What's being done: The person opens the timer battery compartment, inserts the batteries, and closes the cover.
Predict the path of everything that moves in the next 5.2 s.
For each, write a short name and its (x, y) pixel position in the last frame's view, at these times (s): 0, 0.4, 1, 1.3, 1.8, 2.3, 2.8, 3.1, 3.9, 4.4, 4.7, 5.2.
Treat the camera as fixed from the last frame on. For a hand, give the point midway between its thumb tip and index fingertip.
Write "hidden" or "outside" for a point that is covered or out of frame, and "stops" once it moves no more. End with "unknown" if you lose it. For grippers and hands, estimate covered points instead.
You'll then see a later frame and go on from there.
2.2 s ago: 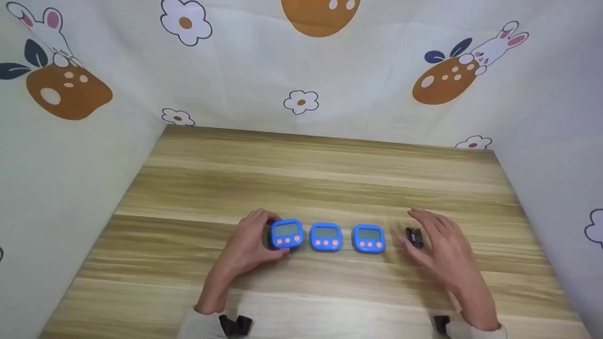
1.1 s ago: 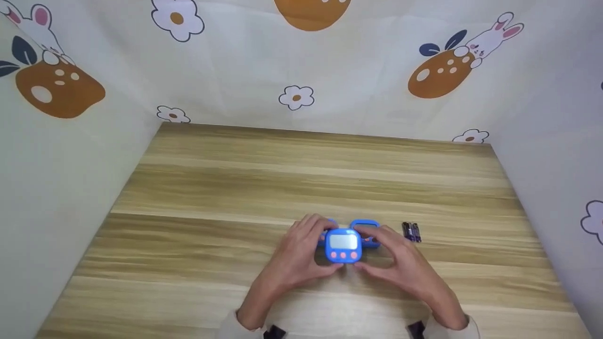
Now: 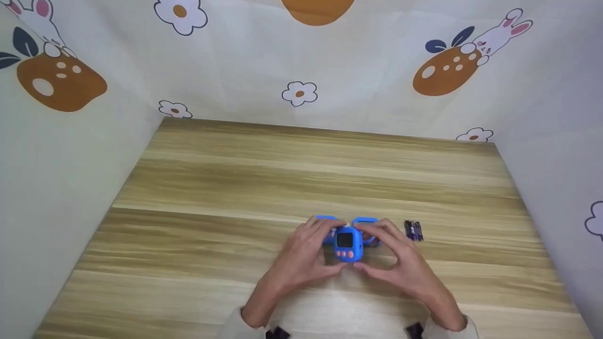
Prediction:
blue digital timer: (348, 244) (345, 244) (345, 245) (345, 244) (343, 240) (345, 236) (345, 239) (344, 239) (341, 244) (336, 249) stops
blue battery cover: hidden hidden (345, 257) (345, 256) (351, 251) (357, 238) (356, 240) (356, 240) (353, 244) (349, 251) stops
left hand: (343, 247) (345, 247) (343, 249) (344, 248) (333, 239) (336, 239) (339, 241) stops
right hand: (353, 250) (349, 252) (352, 251) (353, 250) (363, 241) (358, 243) (355, 245) (355, 245) (354, 251) (350, 257) stops

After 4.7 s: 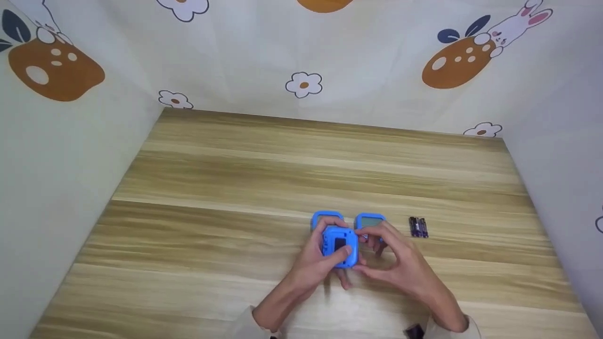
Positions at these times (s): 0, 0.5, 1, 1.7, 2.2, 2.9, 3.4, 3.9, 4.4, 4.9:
blue battery cover: (353, 249) (353, 248) (354, 247) (357, 249) (388, 229) (403, 235) stops
black AAA battery: (414, 227) (414, 227) (414, 227) (414, 227) (414, 227) (414, 227) (414, 227) (414, 226) (412, 226) (397, 225)
right hand: (353, 255) (355, 255) (355, 253) (356, 255) (386, 236) (402, 237) (408, 229) (408, 229) (408, 231) (391, 231)

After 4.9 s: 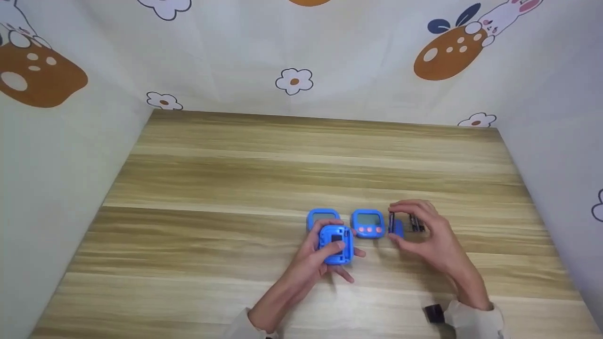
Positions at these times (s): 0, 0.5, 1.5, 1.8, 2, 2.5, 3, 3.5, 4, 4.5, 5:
blue battery cover: (399, 229) (399, 229) (399, 229) (399, 229) (399, 229) (399, 229) (399, 229) (399, 228) (398, 230) (399, 230) (377, 233)
black AAA battery: (391, 222) (354, 249) (352, 240) stops
left hand: (339, 235) (342, 235) (346, 243) (346, 243) (345, 243) (344, 246) (346, 246) (346, 244) stops
right hand: (387, 227) (350, 254) (353, 247) (352, 244) (350, 244) (346, 247) (387, 225) (394, 231) (392, 232) (395, 234) (374, 236)

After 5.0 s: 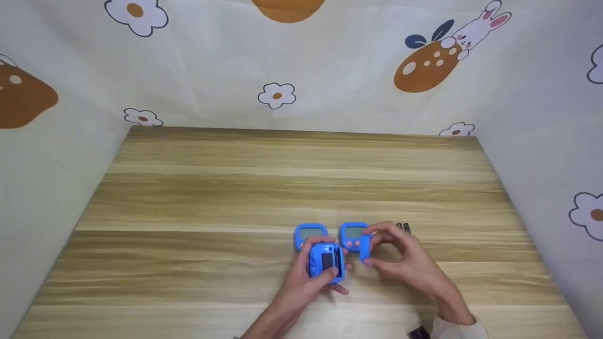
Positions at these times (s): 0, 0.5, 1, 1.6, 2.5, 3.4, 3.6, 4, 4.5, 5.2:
blue battery cover: (365, 249) (342, 260) (337, 259) (337, 260) (341, 261) (334, 268) (335, 269) hidden hidden hidden
right hand: (362, 250) (342, 263) (338, 262) (341, 264) (343, 262) (343, 260) (343, 260) (340, 266) stops

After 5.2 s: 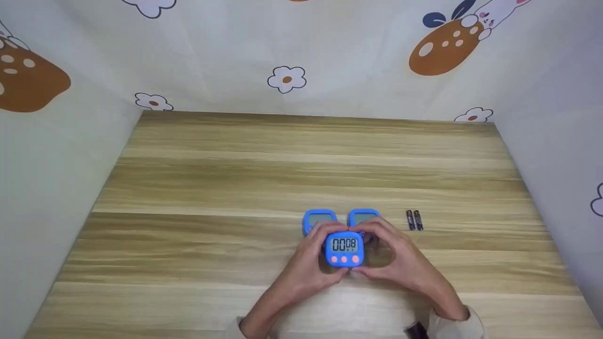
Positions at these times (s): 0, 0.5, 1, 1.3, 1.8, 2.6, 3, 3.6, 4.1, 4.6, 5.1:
blue digital timer: (344, 249) (316, 237) (283, 229) (283, 226) stops
blue digital timer: (319, 221) (319, 221) (319, 221) (319, 221) (319, 221) (328, 226) (345, 236) (345, 240) stops
left hand: (344, 252) (311, 238) (278, 227) (280, 227) (304, 221) (323, 230) (338, 239) (338, 244) (338, 245) (341, 250) (344, 248)
right hand: (350, 253) (350, 251) (348, 256) (350, 255) (350, 256) (352, 250) (354, 240) (355, 244) (354, 246) (352, 249) (349, 250)

